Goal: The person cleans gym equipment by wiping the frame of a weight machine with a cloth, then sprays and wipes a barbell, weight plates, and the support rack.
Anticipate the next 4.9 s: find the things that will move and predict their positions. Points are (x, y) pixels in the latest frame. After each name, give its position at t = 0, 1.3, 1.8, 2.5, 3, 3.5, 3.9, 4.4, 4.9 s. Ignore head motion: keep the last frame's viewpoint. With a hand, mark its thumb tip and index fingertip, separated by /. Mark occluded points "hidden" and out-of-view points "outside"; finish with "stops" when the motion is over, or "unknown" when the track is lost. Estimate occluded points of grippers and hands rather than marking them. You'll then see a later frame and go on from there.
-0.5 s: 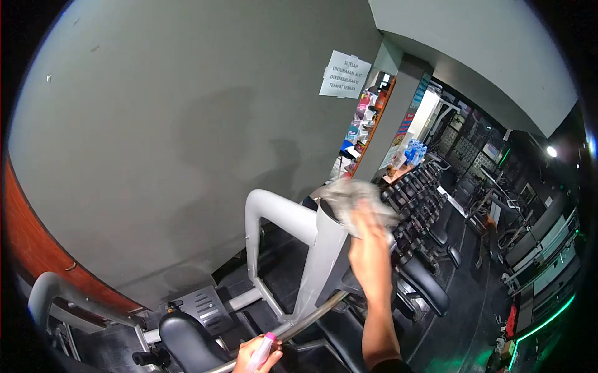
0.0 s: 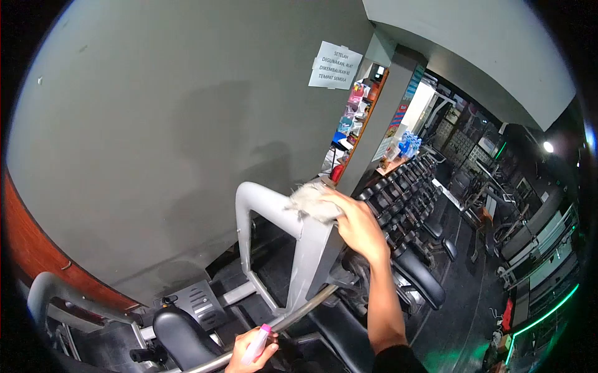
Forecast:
grey cleaning cloth: (314, 200) (334, 274) (327, 301) (319, 308) (300, 333) (351, 334) (378, 330) (367, 353) (374, 352)
pink spray bottle: (258, 344) (328, 363) (336, 361) outside outside (350, 371) (352, 370) outside outside
left hand: (277, 343)/(271, 336) (331, 355)/(326, 351) (346, 354)/(341, 350) (340, 369)/(334, 365) outside (359, 366)/(349, 361) (362, 367)/(346, 356) outside outside
right hand: (346, 215)/(326, 196) (354, 268)/(348, 262) (338, 302)/(331, 296) (316, 310)/(313, 306) (298, 324)/(295, 322) (361, 330)/(352, 328) (388, 327)/(382, 321) (381, 346)/(369, 342) (387, 344)/(375, 341)

